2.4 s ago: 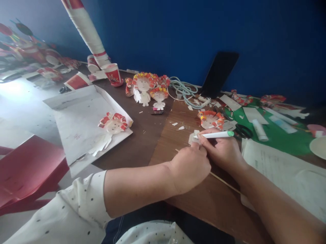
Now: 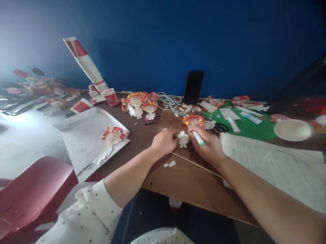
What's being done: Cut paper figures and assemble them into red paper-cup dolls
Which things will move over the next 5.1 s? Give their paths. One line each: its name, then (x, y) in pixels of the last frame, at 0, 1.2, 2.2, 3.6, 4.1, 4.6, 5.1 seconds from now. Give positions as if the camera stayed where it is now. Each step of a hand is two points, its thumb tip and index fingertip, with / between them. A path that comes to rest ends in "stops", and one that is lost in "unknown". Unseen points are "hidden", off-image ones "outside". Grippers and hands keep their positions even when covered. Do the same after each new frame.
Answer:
white paper doll cutout: (183, 139) (183, 125) (182, 130) (179, 131) (176, 128) (177, 130) (178, 132)
white marker with green end: (198, 138) (196, 130) (195, 135) (196, 134) (200, 142) (198, 147) (197, 146)
left hand: (178, 139)/(177, 140) (166, 124)/(170, 124) (179, 133)/(178, 137) (177, 132)/(178, 133) (174, 130)/(176, 130) (176, 132)/(177, 133) (177, 133)/(178, 133)
right hand: (191, 135)/(189, 132) (191, 126)/(191, 120) (188, 132)/(189, 125) (189, 131)/(189, 124) (191, 137)/(190, 127) (186, 142)/(183, 137) (185, 140)/(182, 135)

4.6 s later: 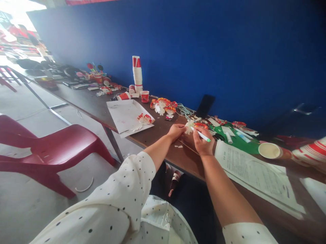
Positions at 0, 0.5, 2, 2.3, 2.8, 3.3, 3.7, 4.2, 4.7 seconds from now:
right hand: (196, 130)/(194, 128) (195, 130)/(193, 128) (194, 131)/(194, 129) (194, 131)/(193, 129) (201, 128)/(200, 126) (200, 128)/(200, 126) (196, 130)/(195, 128) stops

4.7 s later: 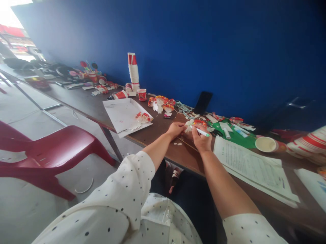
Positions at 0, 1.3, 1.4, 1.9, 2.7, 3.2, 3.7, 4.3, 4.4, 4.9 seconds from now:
white paper doll cutout: (188, 125) (195, 113) (196, 111) (195, 117) (196, 118) stops
white marker with green end: (201, 131) (215, 124) (216, 121) (204, 121) (206, 122) stops
left hand: (188, 126)/(189, 126) (193, 114)/(194, 116) (195, 113)/(195, 114) (194, 117)/(193, 119) stops
right hand: (194, 127)/(192, 125) (208, 116)/(206, 114) (210, 114)/(210, 113) (201, 116)/(203, 114) (201, 118)/(203, 115) (201, 118)/(203, 116) (202, 118)/(203, 116) (203, 118)/(204, 115) (202, 118)/(204, 116) (204, 118)/(207, 114)

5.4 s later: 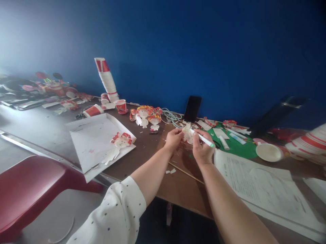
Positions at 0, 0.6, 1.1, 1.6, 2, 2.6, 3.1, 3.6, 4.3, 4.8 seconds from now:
white paper doll cutout: (188, 133) (187, 133) (187, 132) (187, 132) (187, 132) (189, 133) (189, 133) (188, 133) (185, 133) (173, 127)
white marker with green end: (205, 140) (201, 139) (200, 139) (199, 139) (201, 139) (202, 136) (201, 137) (200, 137) (212, 135) (184, 147)
left hand: (185, 131)/(186, 131) (186, 132)/(186, 132) (186, 132)/(186, 132) (186, 131)/(186, 132) (185, 131)/(186, 131) (188, 131)/(187, 132) (187, 130)/(187, 132) (187, 130)/(186, 133) (184, 129)/(183, 132) (172, 125)/(172, 127)
right hand: (196, 133)/(195, 130) (193, 133)/(193, 132) (193, 134)/(192, 133) (192, 134)/(192, 133) (196, 133)/(194, 128) (196, 132)/(197, 129) (196, 132)/(196, 129) (195, 134)/(194, 130) (207, 133)/(208, 128) (180, 144)/(177, 140)

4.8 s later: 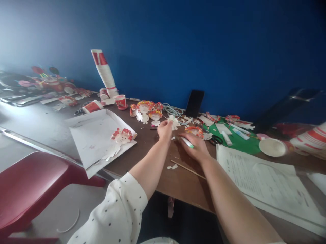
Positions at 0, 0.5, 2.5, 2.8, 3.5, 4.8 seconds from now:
white paper doll cutout: (174, 123) (180, 125) (184, 127) (190, 131) (193, 137) (190, 133)
white marker with green end: (186, 142) (176, 151) stops
white glue tube: (227, 138) (227, 138) (228, 135) (215, 118) (208, 127) (206, 128)
left hand: (174, 120)/(173, 122) (180, 123)/(179, 125) (182, 126)/(182, 127) (188, 127)/(188, 127) (194, 131)/(195, 129) (190, 129)/(191, 126)
right hand: (182, 140)/(178, 135) (189, 134)/(187, 125) (220, 137)/(226, 141) (214, 118)/(213, 118) (204, 127)/(207, 126) (206, 127)/(212, 114)

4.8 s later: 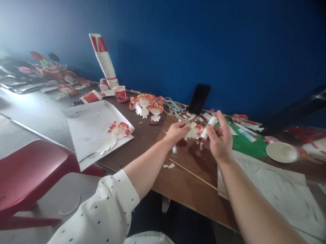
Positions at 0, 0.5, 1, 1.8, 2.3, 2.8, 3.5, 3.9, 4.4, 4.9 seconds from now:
white paper doll cutout: (192, 131) (192, 132) (192, 133) (193, 136) stops
left hand: (192, 127)/(192, 124) (191, 126)/(193, 124) (192, 128)/(193, 125) (195, 131)/(196, 129) (195, 132)/(196, 131) (193, 133)/(196, 133) stops
right hand: (209, 125)/(218, 112) (205, 131)/(202, 119) (207, 126)/(202, 122) (202, 127)/(200, 126) (202, 127)/(200, 127) (205, 127)/(202, 128) (204, 128)/(201, 130) (207, 126)/(203, 129) (205, 127)/(201, 132) (204, 127)/(199, 132)

